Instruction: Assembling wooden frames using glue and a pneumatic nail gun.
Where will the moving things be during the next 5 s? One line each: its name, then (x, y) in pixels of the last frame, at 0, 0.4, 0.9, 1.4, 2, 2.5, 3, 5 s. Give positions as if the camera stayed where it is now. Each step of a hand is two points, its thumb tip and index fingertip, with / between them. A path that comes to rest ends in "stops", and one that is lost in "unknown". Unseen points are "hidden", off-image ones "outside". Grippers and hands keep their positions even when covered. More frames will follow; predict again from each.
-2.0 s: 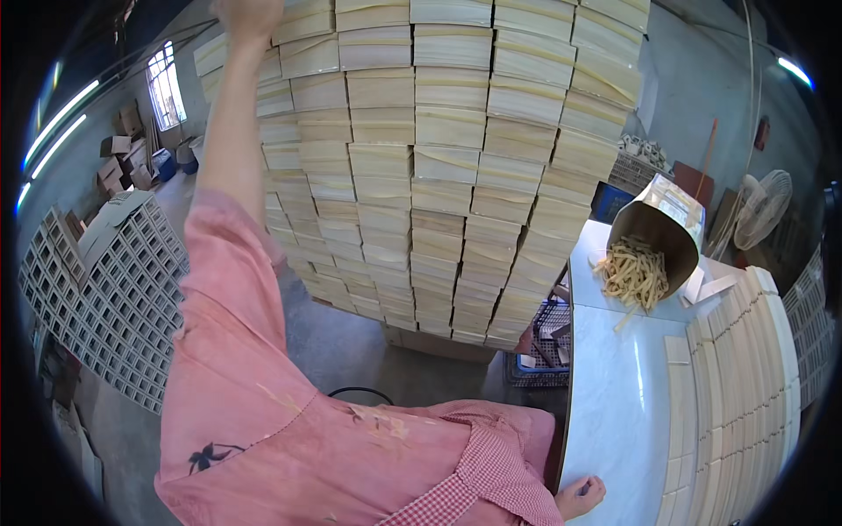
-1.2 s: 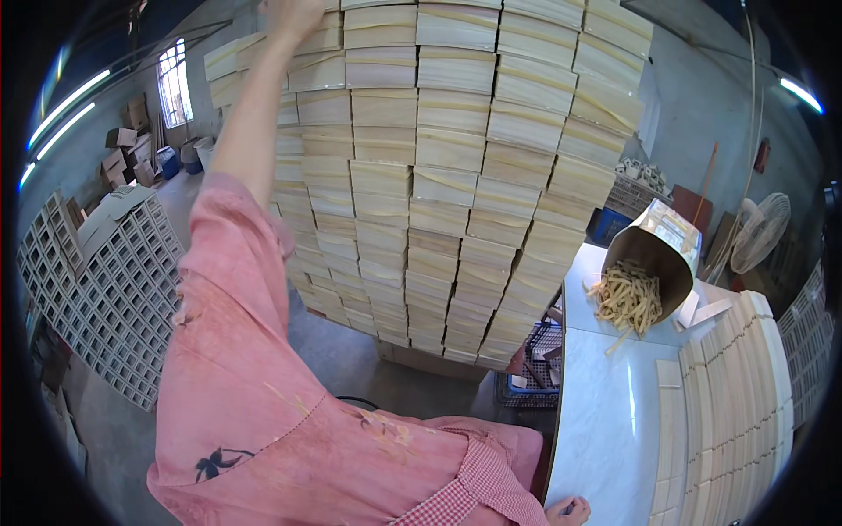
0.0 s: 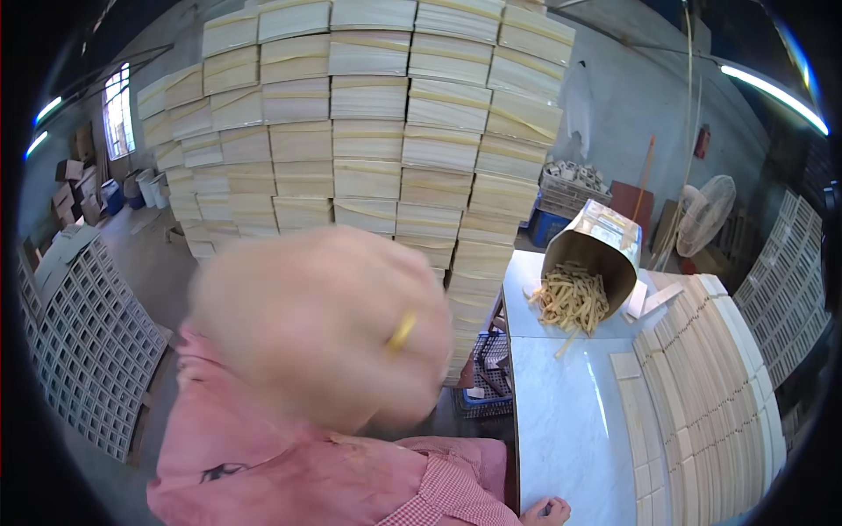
foldable wooden frame strip: (641, 434) (641, 434) (641, 434) (641, 434) (641, 434) (647, 421) (651, 425) (588, 411)
left hand: (402, 402)/(399, 414) (461, 401)/(471, 395) (455, 230)/(463, 220) (392, 50)/(388, 35) (398, 34)/(388, 11) (443, 170)/(477, 135) (592, 355)/(614, 350) (553, 418)/(567, 399)
right hand: (556, 499)/(566, 497) (646, 484)/(663, 484) (647, 488)/(659, 490) (634, 498)/(646, 501) (636, 498)/(646, 501) (630, 503)/(644, 490) (635, 524)/(637, 522) (569, 472)/(581, 476)

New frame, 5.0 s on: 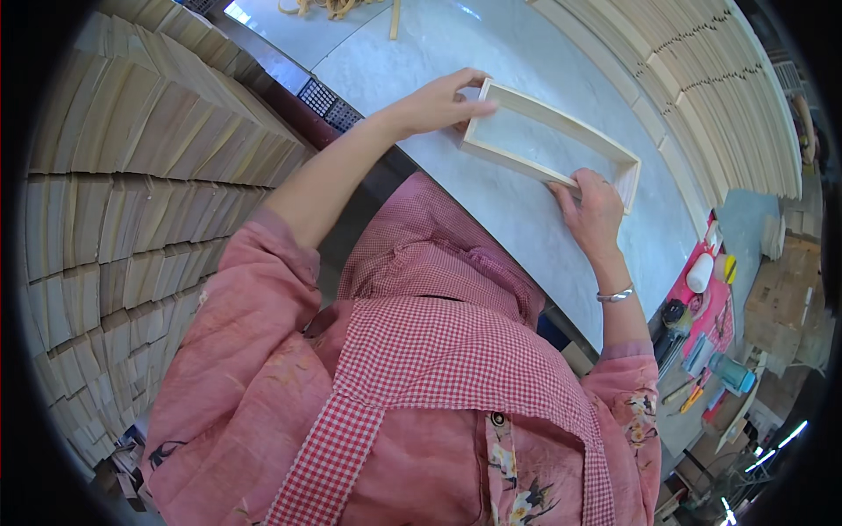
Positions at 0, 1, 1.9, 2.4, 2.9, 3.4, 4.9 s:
foldable wooden frame strip: (553, 145) (559, 153) (547, 172) (552, 166) (549, 168) (534, 170) (528, 173)
tan rubber band: (395, 20) (395, 20) (574, 62) (500, 112) (540, 169) (532, 198) (527, 194)
left hand: (483, 120)/(483, 82) (471, 155)/(489, 97) (462, 172)/(489, 98) (460, 166)/(487, 90) (461, 164)/(488, 92) (451, 162)/(478, 95) (438, 141)/(439, 139)
right hand: (556, 184)/(574, 185) (452, 116)/(476, 108) (558, 61)/(559, 64) (511, 129)/(522, 134) (551, 239)/(550, 230) (621, 233)/(632, 202) (605, 242)/(609, 225)

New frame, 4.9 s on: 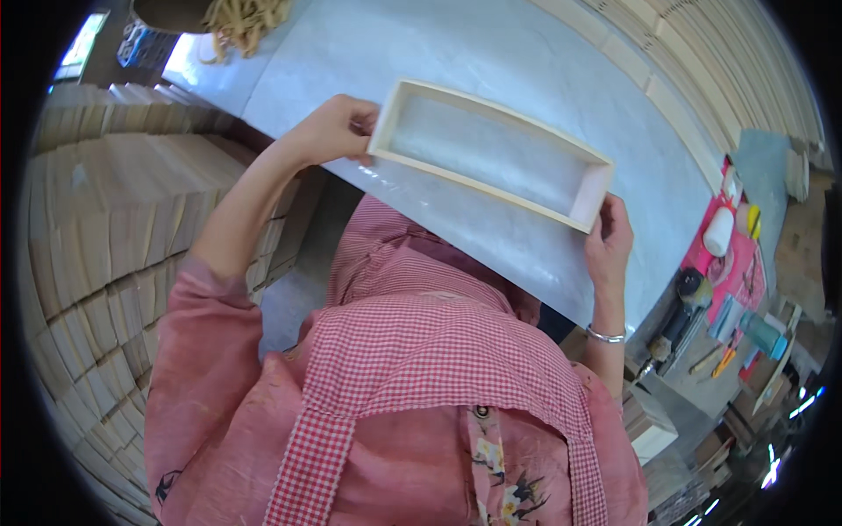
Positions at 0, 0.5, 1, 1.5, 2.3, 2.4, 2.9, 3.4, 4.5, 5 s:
foldable wooden frame strip: (491, 154) (493, 151) (518, 147) (536, 141) (531, 153) (532, 153) (518, 141) (523, 147) (525, 143) (538, 145)
tan rubber band: (476, 188) (461, 163) (444, 136) (426, 108) (426, 108) (426, 108) (426, 108) hidden hidden hidden
white glue bottle with red nozzle: (718, 230) (720, 231) (761, 247) (515, 189) (520, 141) (523, 132) (569, 151) (638, 206) (644, 301) (499, 201)
left hand: (373, 152)/(372, 150) (354, 147)/(361, 135) (403, 157)/(400, 127) (430, 154)/(429, 131) (428, 155)/(429, 134) (428, 157)/(428, 135) (426, 155)/(426, 135) (421, 154)/(423, 133) (418, 151)/(417, 131) (425, 150)/(425, 130)
right hand: (593, 217)/(596, 197) (724, 228)/(736, 243) (748, 255)/(750, 247) (521, 202)/(564, 167) (518, 149)/(566, 124) (521, 139)/(569, 117) (570, 154)/(614, 143) (639, 209)/(672, 207) (646, 301)/(672, 300) (499, 210)/(547, 185)

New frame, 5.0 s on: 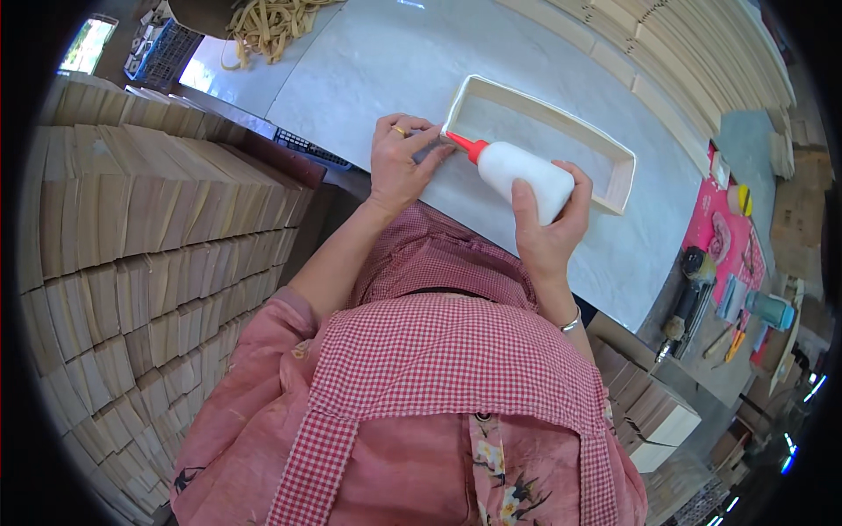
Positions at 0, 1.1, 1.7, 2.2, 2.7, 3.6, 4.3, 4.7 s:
foldable wooden frame strip: (542, 141) (534, 141) (526, 143) (502, 138) (508, 132) (530, 155) (530, 155) (519, 166)
white glue bottle with red nozzle: (521, 176) (640, 260) (705, 250) (712, 207) stops
thin rectangular wooden panel: (674, 426) (674, 426) (674, 426) (674, 426) (678, 422) (749, 311) (536, 115) (529, 131)
left hand: (442, 147)/(442, 129) (437, 149)/(436, 130) (424, 150)/(421, 133) (394, 139)/(389, 127) (403, 135)/(397, 120) (415, 141)/(419, 103) (409, 123)/(413, 109) (438, 143)/(438, 126)
right hand: (519, 189)/(559, 165) (641, 264)/(665, 261) (698, 256)/(709, 267) (714, 208)/(719, 225) (683, 412)/(666, 436) (699, 352)/(731, 352) (600, 181)/(611, 115) (599, 193)/(607, 137)

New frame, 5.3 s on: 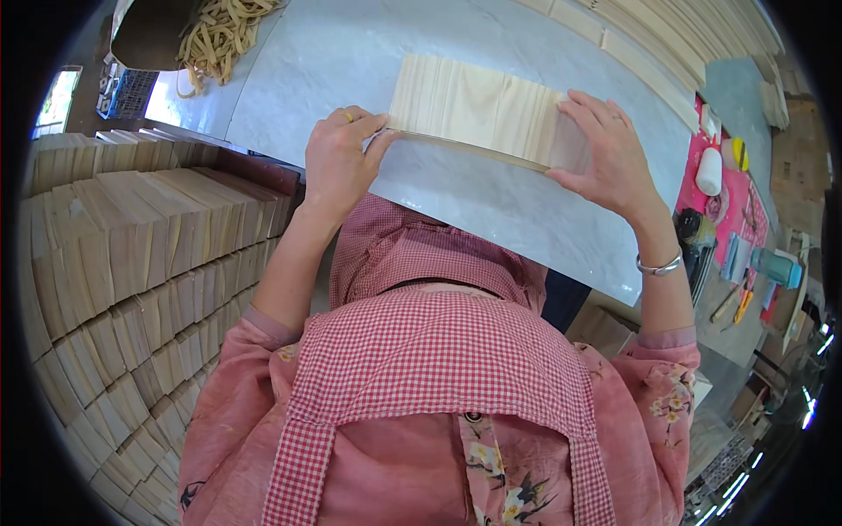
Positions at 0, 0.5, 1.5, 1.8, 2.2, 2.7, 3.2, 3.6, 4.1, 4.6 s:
foldable wooden frame strip: (476, 142) (492, 148) (494, 149) (490, 146) (483, 147) (496, 147) hidden hidden hidden hidden
thin rectangular wooden panel: (484, 112) (505, 115) (507, 117) (504, 116) (495, 115) (507, 115) (486, 105) stops
left hand: (387, 134)/(380, 121) (385, 133)/(379, 121) (372, 134)/(368, 125) (370, 134)/(364, 126) (359, 134)/(354, 128) (398, 139)/(395, 100) (556, 171)/(562, 138) stops
right hand: (563, 167)/(562, 105) (595, 163)/(604, 135) (596, 186)/(593, 188) (593, 174)/(586, 178) (576, 177)/(578, 179) (607, 170)/(604, 168) (600, 129)/(601, 127) (599, 131)/(599, 131) (598, 134)/(599, 132) (595, 135)/(603, 125)

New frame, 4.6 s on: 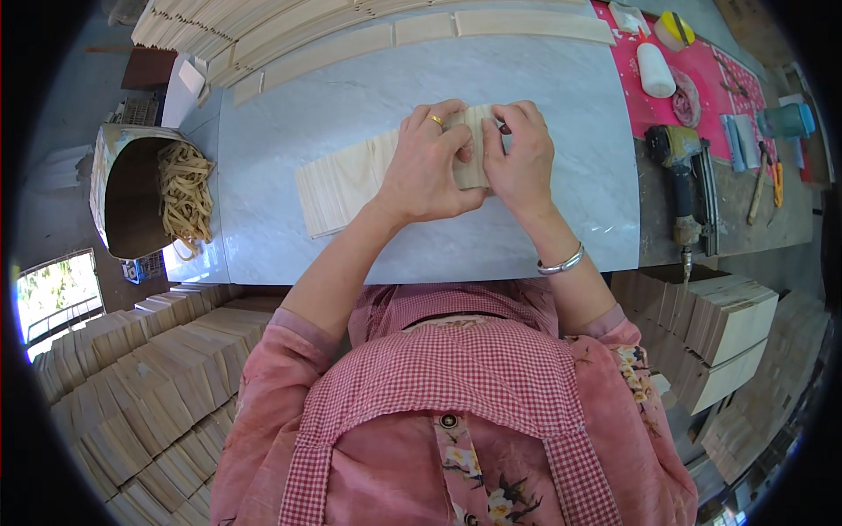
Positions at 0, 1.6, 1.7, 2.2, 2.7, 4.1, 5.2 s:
foldable wooden frame strip: hidden (432, 186) (410, 190) (403, 191) (414, 199) (349, 225) (349, 225)
thin rectangular wooden panel: (388, 167) (409, 160) (399, 160) (398, 157) (409, 160) (386, 162) (405, 158)
pneumatic nail gun: (682, 180) (682, 180) (682, 180) (682, 180) (682, 180) (678, 157) (582, 179)
left hand: (475, 185)/(459, 159) (407, 197)/(384, 151) (335, 218)/(303, 187) (314, 229)/(306, 224) (315, 233)/(309, 230) (464, 161)/(440, 132) (478, 151)/(464, 126)
right hand: (491, 128)/(493, 112) (496, 178)/(505, 183) (499, 175)/(508, 180) (502, 173)/(512, 179) (523, 180)/(522, 177) (669, 183)/(693, 160) (573, 195)/(595, 188)

